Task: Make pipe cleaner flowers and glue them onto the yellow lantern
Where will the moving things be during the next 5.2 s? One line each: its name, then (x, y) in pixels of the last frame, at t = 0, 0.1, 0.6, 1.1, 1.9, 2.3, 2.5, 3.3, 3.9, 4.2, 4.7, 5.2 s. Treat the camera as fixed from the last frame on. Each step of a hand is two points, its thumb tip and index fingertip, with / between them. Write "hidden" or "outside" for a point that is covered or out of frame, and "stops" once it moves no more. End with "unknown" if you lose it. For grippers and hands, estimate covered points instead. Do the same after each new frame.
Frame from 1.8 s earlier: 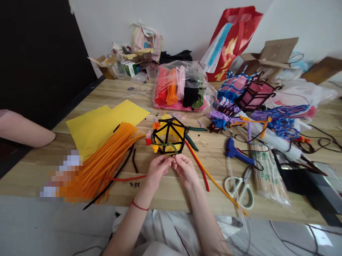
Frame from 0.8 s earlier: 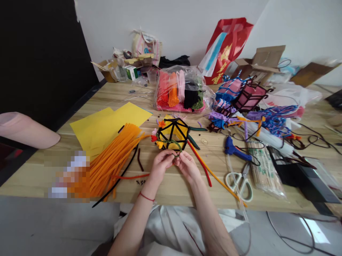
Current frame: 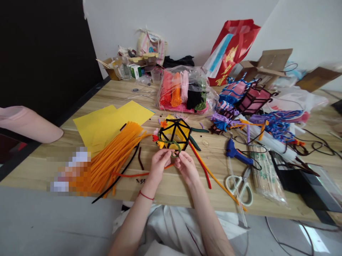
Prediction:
yellow lantern with black frame and flower vine: (174, 134) (175, 135) (175, 134) (174, 135) (170, 141) (163, 133) (164, 132) (162, 128) (162, 129) (162, 130) (173, 137) (177, 138)
left hand: (170, 151)/(172, 148) (172, 152)/(173, 149) (172, 154)/(168, 149) (153, 148)/(148, 139) (153, 132)/(156, 129) (158, 148)/(150, 127) (166, 151)/(165, 136) (161, 143)/(164, 136) (167, 140)/(166, 136) (167, 141)/(166, 136) (173, 151)/(180, 147) (174, 151)/(180, 145)
right hand: (179, 154)/(177, 155) (179, 155)/(177, 155) (180, 155)/(180, 152) (177, 153)/(179, 154) (186, 134)/(181, 137) (183, 142)/(186, 131) (171, 151)/(173, 128) (169, 141)/(167, 124) (182, 145)/(187, 134) (175, 150)/(179, 141) (184, 152)/(189, 148) (188, 152)/(194, 152)

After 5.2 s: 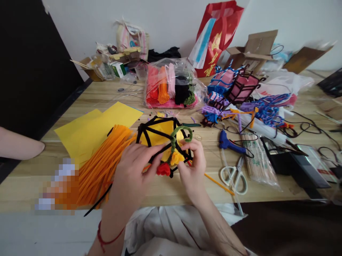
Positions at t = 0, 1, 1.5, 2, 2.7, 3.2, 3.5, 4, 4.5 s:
yellow lantern with black frame and flower vine: (162, 140) (167, 143) (171, 145) (178, 145) (187, 141) (171, 137) (149, 131) (150, 133) (148, 135)
blue hot glue gun: (227, 144) (227, 144) (227, 144) (227, 144) (227, 144) (227, 144) (224, 140) (221, 141) (221, 140)
left hand: (158, 155)/(166, 147) (155, 150)/(155, 147) (155, 154)/(152, 147) unknown
right hand: (176, 152)/(182, 152) (182, 152)/(185, 150) (183, 154)/(185, 154) (190, 152)/(192, 151) (198, 157)/(202, 154) (186, 153)/(188, 151) (224, 146)/(217, 138) (232, 147)/(225, 136) (226, 148)/(221, 139)

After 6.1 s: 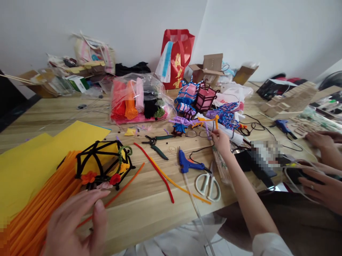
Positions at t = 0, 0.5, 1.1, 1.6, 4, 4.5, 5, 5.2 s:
blue hot glue gun: (186, 164) (186, 164) (186, 164) (186, 164) (183, 164) (195, 151) (198, 141) (153, 152)
dark-framed eyeglasses: (213, 135) (194, 153) (172, 166) (163, 164) (93, 134) stops
right hand: (209, 131)/(211, 129) (196, 150)/(197, 153) (177, 166)/(180, 170) (165, 166)/(164, 171) (193, 170)/(185, 159) (195, 150)/(190, 150) (202, 142)/(186, 145) (161, 142)/(154, 156)

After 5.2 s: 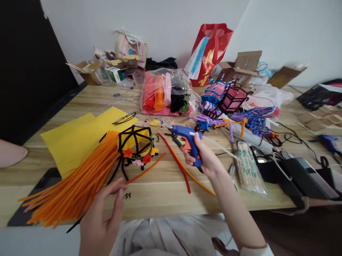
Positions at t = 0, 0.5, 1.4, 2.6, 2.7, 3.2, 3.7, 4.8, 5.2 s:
yellow lantern with black frame and flower vine: (135, 144) (135, 144) (138, 142) (165, 146) (165, 146) (167, 139) (158, 137) (160, 139) (160, 139)
blue hot glue gun: (189, 139) (179, 133) (184, 148) (191, 156) (191, 161) (195, 169) (199, 149) (194, 159) (188, 170)
left hand: (121, 192)/(121, 182) (115, 188)/(117, 179) (145, 150)/(145, 152) (156, 155)/(153, 148) (161, 159)/(156, 148) (163, 161)/(165, 154) (163, 154)/(165, 151) (164, 150)/(169, 149) (154, 166)/(158, 167)
right hand: (194, 132)/(182, 145) (180, 139)/(176, 139) (169, 152)/(175, 155) (180, 152)/(188, 154) (180, 155)/(188, 159) (184, 157)/(190, 164) (187, 152)/(187, 155) (187, 171)/(186, 165) (179, 185)/(187, 175)

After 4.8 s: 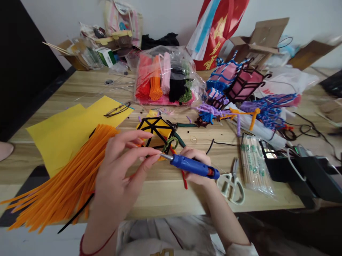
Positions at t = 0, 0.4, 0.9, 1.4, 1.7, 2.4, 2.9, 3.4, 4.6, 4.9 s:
blue hot glue gun: (193, 166) (186, 180) (168, 182) (169, 184) (175, 186) (220, 134) (207, 144) stops
left hand: (154, 155)/(160, 155) (144, 172)/(149, 173) (131, 182)/(138, 178) (129, 196)/(137, 198) (135, 202)/(141, 211) (107, 166)/(109, 173) (110, 155)/(111, 152) (142, 158)/(153, 153) (152, 155)/(158, 149) (154, 153)/(158, 149)
right hand: (184, 182)/(184, 169) (175, 194)/(184, 181) (159, 198)/(167, 185) (167, 207)/(171, 186) (176, 209)/(172, 186) (212, 138)/(218, 137) (213, 151)/(211, 143) (168, 153)/(161, 149) (164, 157)/(159, 154) (166, 156)/(160, 156)

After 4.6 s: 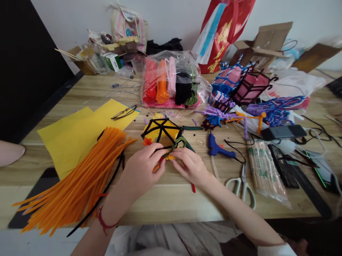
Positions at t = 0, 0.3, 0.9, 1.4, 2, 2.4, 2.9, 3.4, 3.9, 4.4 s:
yellow lantern with black frame and flower vine: (162, 136) (162, 136) (162, 135) (163, 136) (163, 137) (163, 137) (164, 137) (162, 138) (163, 136) (160, 128)
left hand: (162, 158)/(167, 152) (163, 157)/(167, 152) (163, 156)/(166, 157) (164, 156)/(169, 154) (165, 158)/(169, 154) (166, 158)/(169, 156) (167, 158)/(170, 161) (152, 169)/(152, 160) (152, 156)/(163, 148) (148, 128)/(151, 135)
right hand: (173, 161)/(169, 157) (175, 159)/(170, 159) (175, 158)/(172, 157) (174, 162)/(169, 161) (174, 157)/(173, 157) (173, 159)/(173, 159) (171, 159)/(175, 157) (179, 162)/(182, 157) (193, 154)/(191, 154) (173, 136)/(172, 116)

